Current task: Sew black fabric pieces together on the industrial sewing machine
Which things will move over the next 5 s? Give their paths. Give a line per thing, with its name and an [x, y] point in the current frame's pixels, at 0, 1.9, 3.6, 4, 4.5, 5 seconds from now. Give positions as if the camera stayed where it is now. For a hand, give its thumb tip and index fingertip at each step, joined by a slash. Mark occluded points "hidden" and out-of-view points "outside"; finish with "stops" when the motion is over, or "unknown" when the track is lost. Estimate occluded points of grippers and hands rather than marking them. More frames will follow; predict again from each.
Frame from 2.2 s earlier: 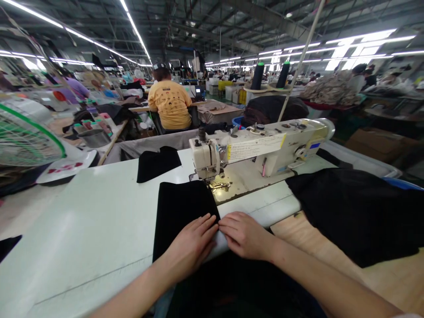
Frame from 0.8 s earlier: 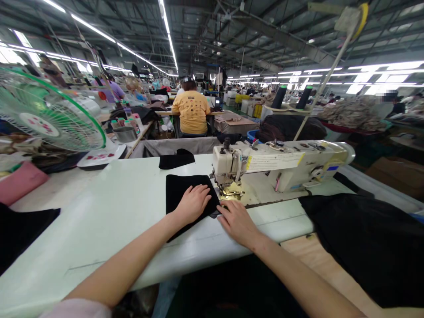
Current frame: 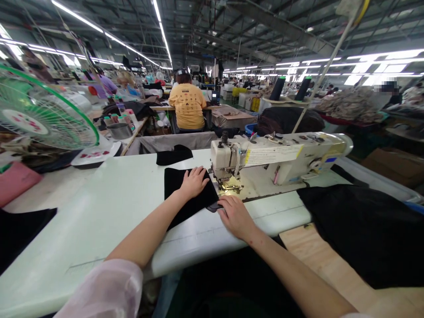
black fabric piece: hidden hidden [208, 239] [208, 219] [216, 225] [220, 225]
left hand: [208, 179]/[208, 171] [211, 193]/[213, 188] [174, 261]/[162, 280] [189, 199]/[186, 200] [186, 207]/[183, 201] [184, 200]/[182, 199]

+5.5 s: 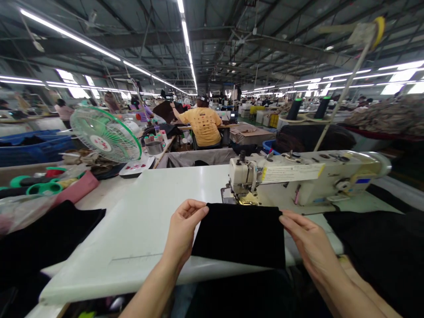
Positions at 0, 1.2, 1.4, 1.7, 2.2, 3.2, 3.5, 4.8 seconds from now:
black fabric piece: [240, 234] [201, 212] [201, 230] [216, 255] [219, 241] [218, 224] [218, 212] [201, 187]
right hand: [280, 218]/[278, 214] [269, 227]/[271, 226] [253, 240]/[258, 238] [254, 266]/[253, 266] [258, 260]/[253, 265] [258, 258]/[246, 253] [251, 238]/[243, 235] [360, 232]/[363, 236]

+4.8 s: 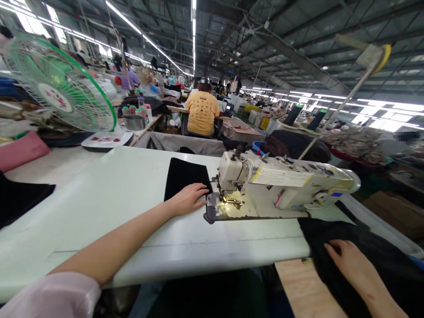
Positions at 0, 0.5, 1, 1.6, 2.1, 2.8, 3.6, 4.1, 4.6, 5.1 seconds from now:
black fabric piece: [185, 178] [177, 178] [182, 175] [173, 174] stops
black fabric piece: [358, 261] [361, 261] [365, 268] [371, 260] [323, 287] [291, 211] [219, 259] [212, 240] [220, 246] [225, 243]
left hand: [207, 201]/[210, 192] [206, 180]/[206, 182] [203, 200]/[206, 181] [205, 209]/[218, 197] [303, 266]/[293, 239] [249, 163]/[236, 169] unknown
right hand: [327, 241]/[328, 243] [329, 245]/[331, 249] [327, 250]/[329, 247] [378, 236]/[378, 242] [310, 277]/[300, 266] [325, 202]/[316, 197] [261, 278]/[256, 274] [237, 220]/[242, 225] [255, 233]/[257, 225] [266, 225]/[265, 219]

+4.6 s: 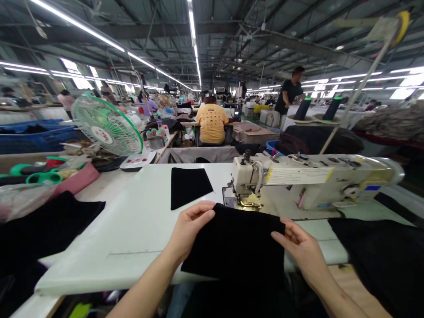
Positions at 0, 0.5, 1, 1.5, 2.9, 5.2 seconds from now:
black fabric piece: [237, 245] [242, 242] [239, 241] [240, 243] [221, 238] [202, 183]
left hand: [216, 213]/[215, 212] [216, 208]/[212, 209] [216, 209]/[204, 206] [213, 212]/[201, 212] [237, 199]/[237, 197] [238, 231]/[246, 225]
right hand: [273, 233]/[275, 226] [284, 225]/[284, 220] [289, 221]/[286, 219] [293, 223]/[298, 221] [259, 263]/[252, 263] outside/[412, 254]

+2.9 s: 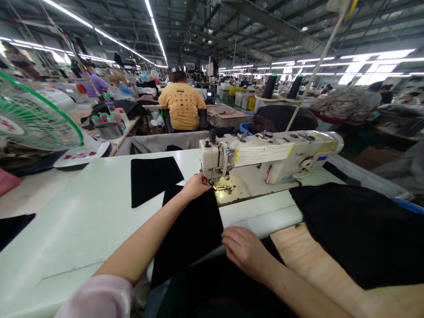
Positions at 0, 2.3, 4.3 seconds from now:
black fabric piece: [191, 230] [166, 174] [166, 174]
black fabric piece: hidden [348, 217] [198, 234]
left hand: [208, 186]/[207, 184] [206, 220]/[215, 212] unknown
right hand: [228, 245]/[221, 248] [351, 201]/[343, 209] [235, 226]/[234, 228]

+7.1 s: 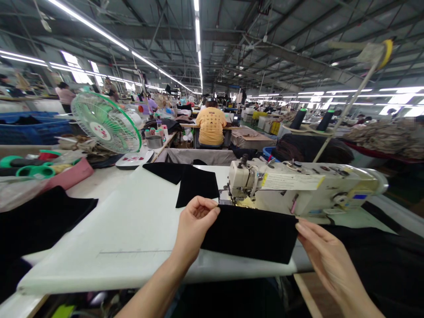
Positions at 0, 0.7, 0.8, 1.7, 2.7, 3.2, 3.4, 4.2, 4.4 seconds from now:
black fabric piece: [250, 233] [260, 229] [261, 230] [252, 240] [251, 240] [250, 241] [240, 242] [211, 256] [210, 256]
left hand: [220, 209]/[212, 211] [228, 210]/[210, 211] [230, 211]/[211, 211] [220, 218]/[213, 218] [220, 216]/[216, 219] [217, 213]/[205, 211] [210, 206]/[194, 206] [228, 208]/[227, 208] [227, 207]/[227, 207]
right hand: [298, 226]/[296, 221] [302, 220]/[300, 220] [302, 219]/[300, 220] [296, 226]/[296, 221] [297, 225]/[298, 221] [293, 227]/[294, 224] [283, 239]/[289, 239] [250, 273]/[245, 279] [250, 270]/[245, 274]

